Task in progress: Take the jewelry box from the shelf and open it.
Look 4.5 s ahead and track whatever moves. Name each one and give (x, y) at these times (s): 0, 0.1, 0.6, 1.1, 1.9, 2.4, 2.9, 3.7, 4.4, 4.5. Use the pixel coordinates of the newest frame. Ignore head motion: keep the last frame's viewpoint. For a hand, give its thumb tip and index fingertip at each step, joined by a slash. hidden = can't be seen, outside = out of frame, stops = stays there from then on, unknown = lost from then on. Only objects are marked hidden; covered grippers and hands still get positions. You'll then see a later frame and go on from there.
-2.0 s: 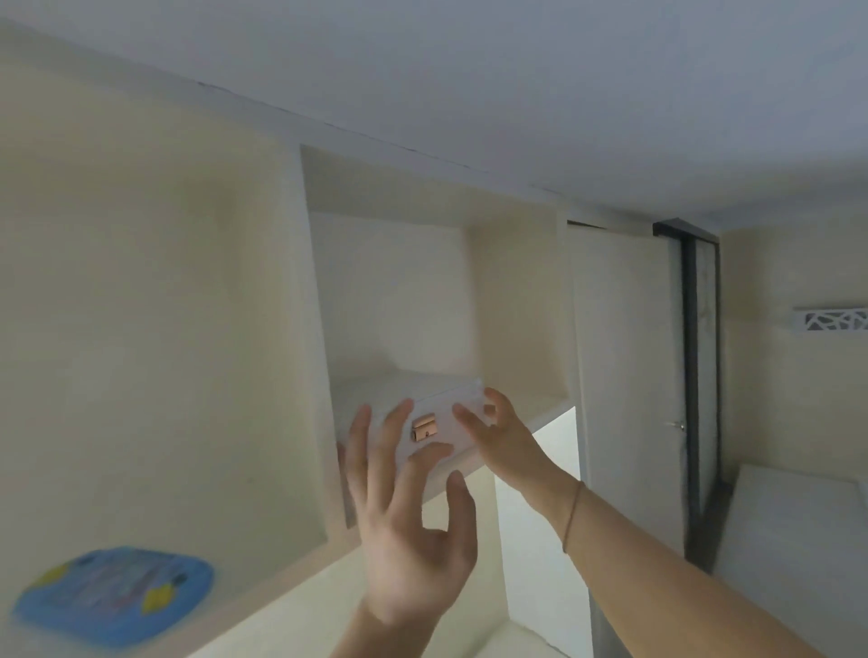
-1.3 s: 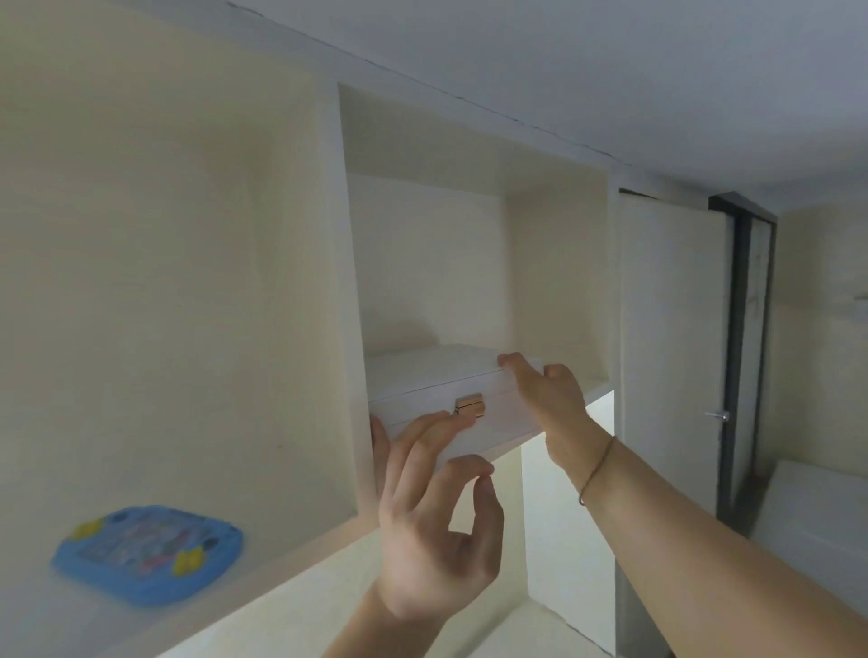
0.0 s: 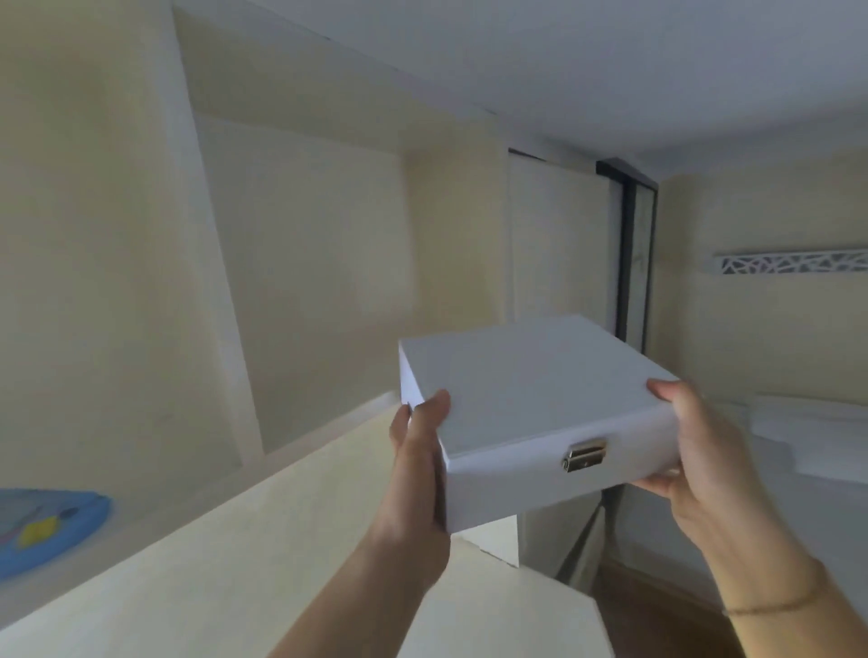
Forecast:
white jewelry box: (536, 421) (558, 437) (547, 573) (471, 625) outside stops
left hand: (449, 401)/(454, 390) (462, 431)/(474, 412) (477, 553)/(484, 537) outside/(421, 596) outside outside outside outside outside (401, 656)/(397, 648)
right hand: (645, 386)/(641, 388) (669, 411)/(663, 408) (621, 593)/(629, 576) (522, 632)/(531, 617) outside outside outside outside outside outside

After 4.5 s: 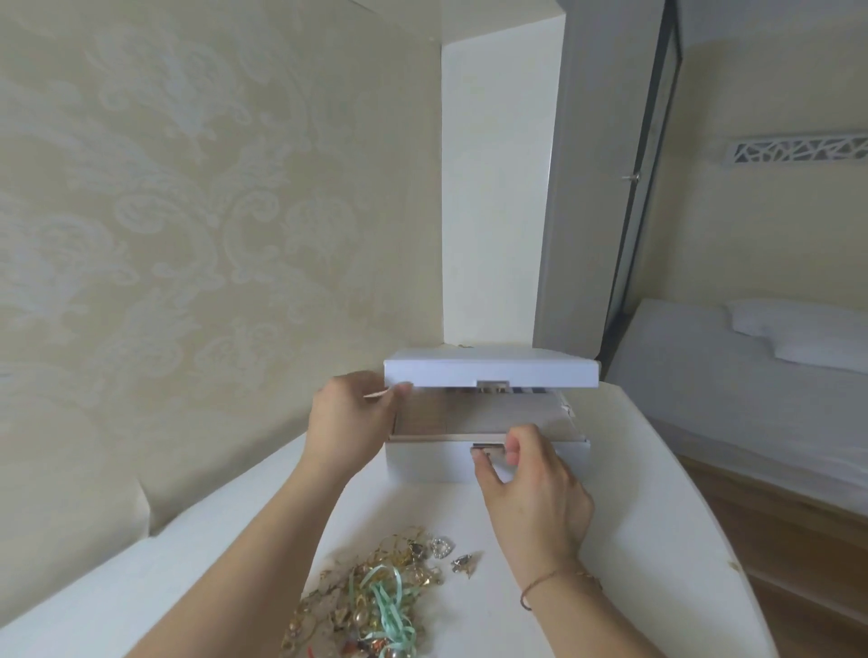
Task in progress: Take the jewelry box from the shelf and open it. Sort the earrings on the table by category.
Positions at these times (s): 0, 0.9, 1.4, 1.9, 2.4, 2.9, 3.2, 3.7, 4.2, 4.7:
white jewelry box: (488, 418) (489, 421) (491, 406) (490, 406) (490, 406) (490, 406) (499, 416) (446, 382) (445, 381) (438, 378)
jewelry box insert tray: hidden (484, 440) (479, 441) (489, 427) (494, 378) (629, 387) (707, 429) (620, 431) (615, 432) (615, 441)
pile of assorted earrings: (369, 601) (369, 601) (369, 601) (369, 601) (369, 601) (369, 601) (369, 601) (369, 601) (369, 601) (370, 627)
left hand: (403, 381)/(394, 381) (421, 388)/(416, 344) (410, 461)/(421, 396) (434, 408)/(428, 404) (417, 366)/(435, 387) (501, 424)/(508, 462) (483, 492)/(479, 491) (410, 443)/(423, 427) (406, 447)/(411, 410) (400, 412)/(406, 401)
right hand: (478, 454)/(510, 449) (520, 443)/(528, 446) (456, 421)/(459, 415) (450, 391)/(467, 390) (506, 439)/(535, 351) (719, 412)/(715, 408) (816, 456)/(809, 450) (657, 469)/(663, 448) (650, 463)/(706, 434) (351, 568)/(354, 496)

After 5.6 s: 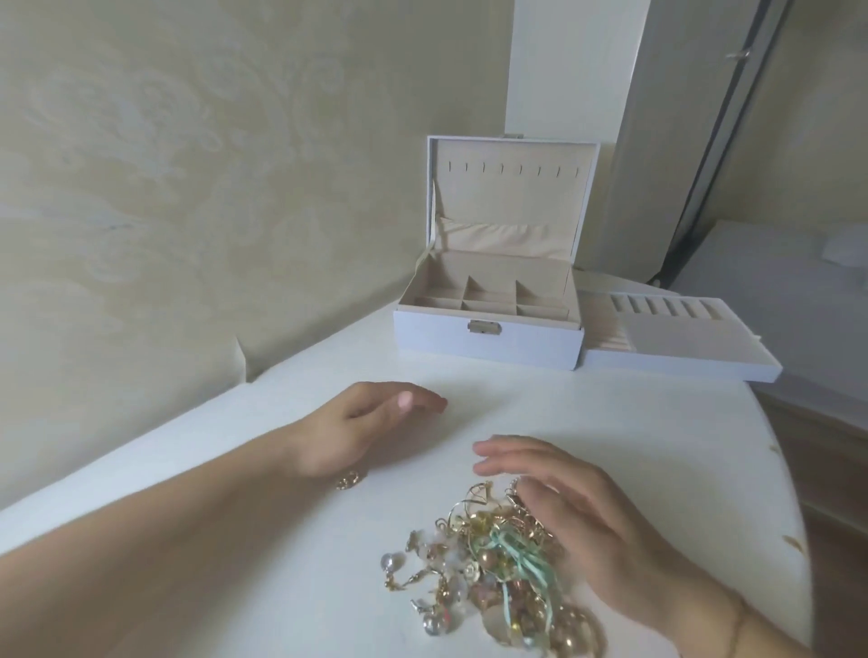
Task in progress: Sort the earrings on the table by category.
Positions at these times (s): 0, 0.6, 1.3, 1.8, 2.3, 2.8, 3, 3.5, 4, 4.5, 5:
pile of assorted earrings: (491, 570) (507, 596) (490, 544) stops
mint green ribbon earring: (526, 563) (528, 590) (527, 586) (526, 418) (594, 315) (513, 412) (517, 432) (580, 373) (668, 297) (446, 294) (428, 380)
mint green ribbon earring: hidden hidden hidden (515, 496) (508, 429) (474, 435) (471, 427) (508, 432) (517, 454) (512, 481) (504, 457)
left hand: (420, 390)/(444, 407) (451, 452)/(511, 435) (483, 385)/(549, 428) (508, 394)/(551, 421) (511, 450)/(528, 446) (485, 376)/(494, 421) (473, 359)/(491, 408) (515, 447)/(517, 442) (520, 466)/(519, 464) (515, 487)/(527, 483) (477, 439)/(510, 439)
right hand: (518, 484)/(470, 471) (553, 531)/(487, 475) (507, 564)/(516, 566) (541, 359)/(534, 351) (621, 248)/(628, 236) (475, 417)/(482, 407) (492, 446)/(509, 459) (616, 341)/(607, 365) (713, 235)/(716, 269) (430, 279)/(412, 270) (441, 351)/(432, 334)

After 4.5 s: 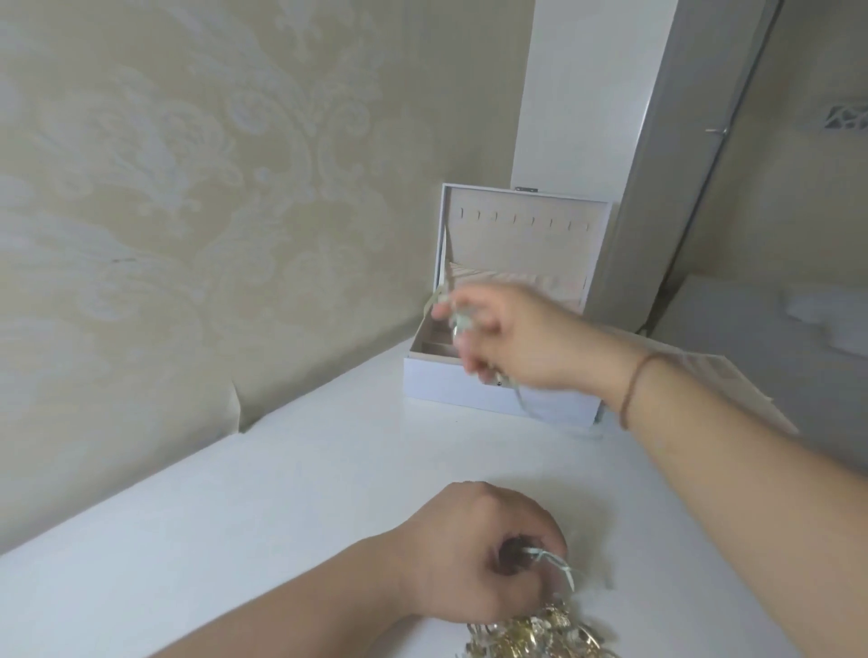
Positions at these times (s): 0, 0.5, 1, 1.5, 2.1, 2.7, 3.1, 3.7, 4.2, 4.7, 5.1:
mint green ribbon earring: (481, 350) (391, 453) stops
mint green ribbon earring: (545, 559) (533, 529) (504, 450) (540, 478) (514, 452) (500, 457) hidden hidden hidden hidden hidden
thin gold hoop earring: hidden hidden hidden hidden hidden (510, 581) (510, 581) (512, 577) (519, 463) (506, 459) (506, 459)
left hand: (552, 568)/(563, 563) (503, 508)/(540, 509) (475, 438)/(482, 415) (491, 453)/(501, 455) (535, 570)/(561, 576) (412, 407)/(423, 385) (404, 402)/(404, 367) (437, 447)/(465, 433) (457, 441)/(475, 435) (498, 477)/(519, 466) (471, 468)/(505, 467)
right hand: (457, 331)/(437, 320) (458, 405)/(448, 385) (517, 441)/(509, 425) (655, 385)/(641, 371) (486, 339)/(466, 325) (511, 478)/(531, 434) (411, 439)/(414, 434) (506, 576)/(519, 558) (527, 458)/(535, 466) (533, 445)/(536, 454) (516, 610)/(490, 591)

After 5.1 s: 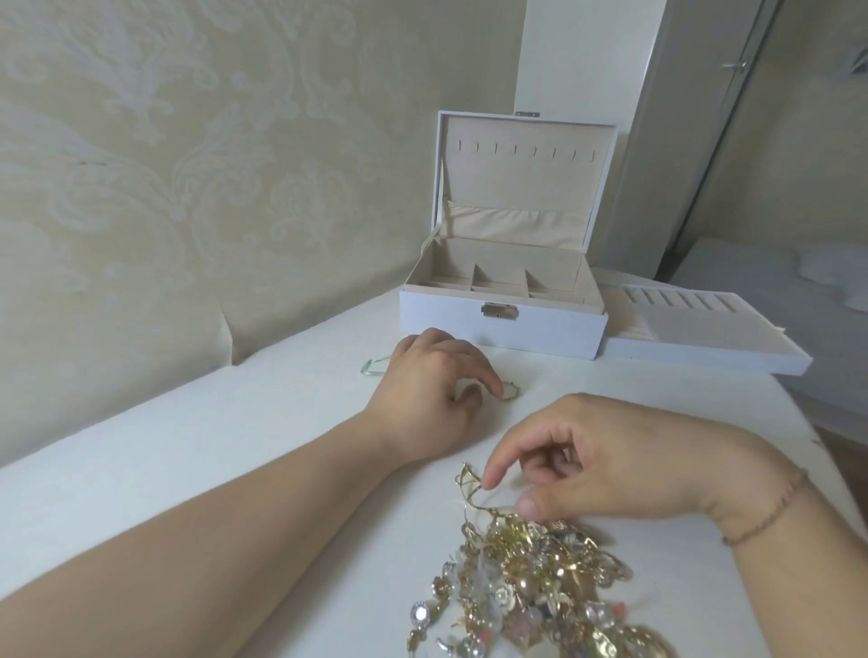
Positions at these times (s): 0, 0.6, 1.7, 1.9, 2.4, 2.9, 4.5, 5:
pile of assorted earrings: (529, 583) (529, 583) (529, 583) (529, 583) (529, 583) (529, 583) (512, 584) (490, 591)
thick gold hoop earring: hidden (646, 657) outside (662, 655) (577, 424) (581, 432) stops
left hand: (469, 392)/(504, 392) (501, 432)/(523, 421) (486, 351)/(502, 393) (437, 305)/(460, 333) (456, 328)/(473, 329) (529, 448)/(541, 444) (548, 615)/(582, 520) (542, 605)/(577, 536)
right hand: (512, 512)/(485, 494) (561, 513)/(533, 494) outside outside/(672, 653) (566, 405)/(569, 411) (607, 547)/(595, 537) outside/(568, 583) outside/(568, 564)

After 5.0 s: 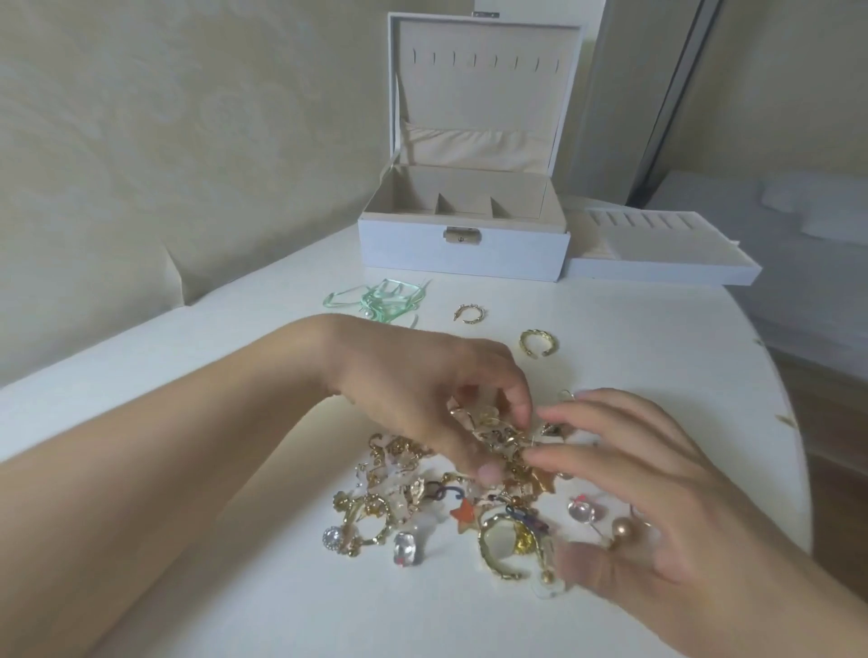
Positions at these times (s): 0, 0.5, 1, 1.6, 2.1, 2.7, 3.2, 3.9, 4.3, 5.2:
pile of assorted earrings: (454, 488) (449, 490) (432, 490) (408, 499) stops
thin gold hoop earring: (469, 313) (469, 313) (469, 313) (469, 313) (469, 313) (469, 313) (469, 313) (469, 313) (484, 338) (520, 315)
thick gold hoop earring: (538, 343) (538, 343) (538, 343) (538, 343) (538, 343) (538, 343) (532, 332) (483, 315) (458, 306) (458, 306)
thick gold hoop earring: (509, 545) (509, 545) (509, 545) (509, 545) (508, 535) (542, 320) (532, 326) (485, 309) (458, 298) (458, 298)
left hand: (498, 490)/(533, 433) (446, 499)/(523, 444) (472, 482)/(491, 443) (486, 404)/(495, 394) (470, 312)/(464, 322) (453, 331)/(468, 304) (468, 333)/(479, 328) (414, 293)/(435, 242) (419, 297)/(446, 257) (424, 299)/(451, 278)
right hand: (546, 547)/(520, 452) (637, 546)/(581, 506) (552, 608)/(530, 565) (525, 547)/(518, 545) (520, 601)/(514, 540) (540, 312)/(548, 317) (502, 349)/(499, 325) (442, 298)/(437, 281) (484, 335)/(490, 333) (436, 510)/(392, 505)

